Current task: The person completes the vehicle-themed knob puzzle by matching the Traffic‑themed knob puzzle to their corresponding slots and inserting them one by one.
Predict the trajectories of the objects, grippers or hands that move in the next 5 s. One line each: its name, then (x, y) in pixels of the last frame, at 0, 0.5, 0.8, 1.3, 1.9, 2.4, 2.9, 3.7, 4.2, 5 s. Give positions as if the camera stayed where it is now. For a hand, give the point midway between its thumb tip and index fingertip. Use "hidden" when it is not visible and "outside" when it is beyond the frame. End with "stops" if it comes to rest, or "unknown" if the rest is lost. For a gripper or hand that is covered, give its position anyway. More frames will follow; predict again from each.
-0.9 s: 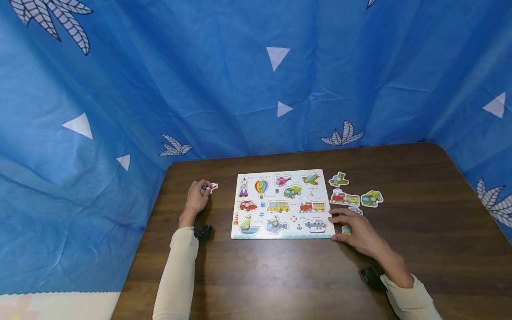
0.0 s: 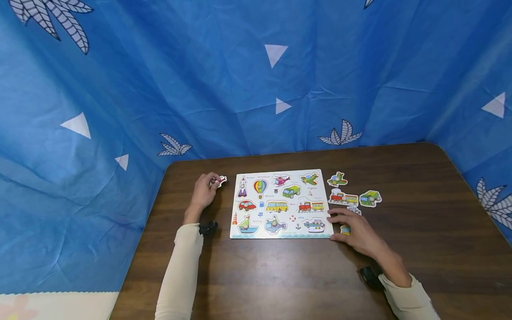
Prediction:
pink helicopter puzzle piece: (218, 181) (238, 176) (251, 173) (267, 172) (279, 176) (282, 179) stops
left hand: (217, 182) (238, 177) (252, 175) (268, 174) (279, 177) (283, 181) (284, 182) (248, 179) (229, 208) (235, 223)

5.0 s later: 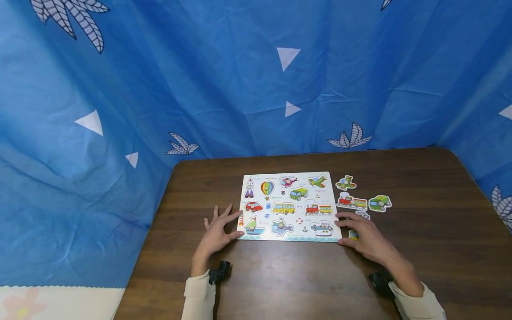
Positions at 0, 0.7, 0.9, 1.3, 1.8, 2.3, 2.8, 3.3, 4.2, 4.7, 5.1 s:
red train puzzle piece: (352, 202) (352, 202) (352, 202) (352, 202) (348, 200) (348, 201) (336, 202) (317, 209) (312, 209) stops
right hand: (337, 235) (344, 227) (347, 221) (351, 211) (352, 206) (353, 206) (341, 207) (323, 211) (316, 214) (332, 216) (349, 228)

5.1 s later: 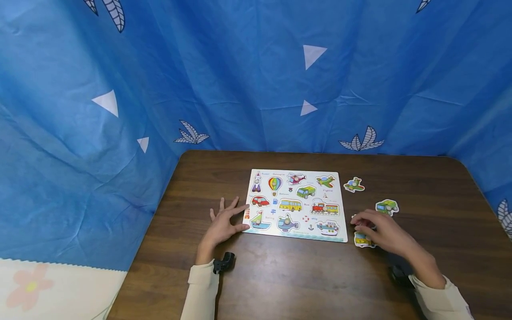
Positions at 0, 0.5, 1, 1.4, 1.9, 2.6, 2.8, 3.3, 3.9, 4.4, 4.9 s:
yellow bus puzzle piece: (366, 240) (367, 239) (367, 239) (366, 238) (355, 226) (332, 212) (324, 210) (302, 206) (289, 204) stops
right hand: (357, 230) (369, 240) (369, 243) (368, 242) (358, 231) (333, 216) (325, 213) (301, 209) (287, 208) (289, 205) (334, 211)

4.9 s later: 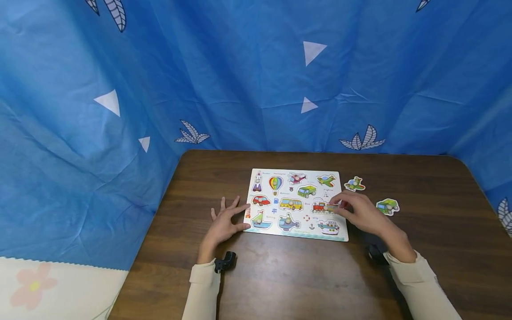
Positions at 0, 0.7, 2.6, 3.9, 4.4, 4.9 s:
white ship puzzle piece: (365, 220) (364, 219) (330, 228) stops
right hand: (335, 210) (366, 223) (333, 231) (350, 220) (374, 214) (388, 212)

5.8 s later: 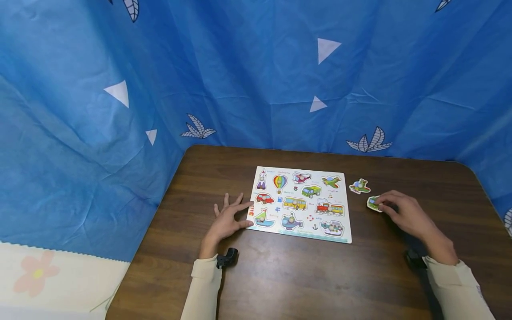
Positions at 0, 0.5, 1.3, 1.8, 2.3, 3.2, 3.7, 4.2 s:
green truck puzzle piece: (377, 204) (358, 197) (324, 190) (311, 190) stops
green airplane puzzle piece: (360, 187) (360, 187) (360, 187) (360, 187) (360, 187) (357, 187) (346, 182) (332, 181)
right hand: (381, 207) (361, 200) (325, 192) (310, 193) (322, 188) (359, 187) (348, 182) (334, 181)

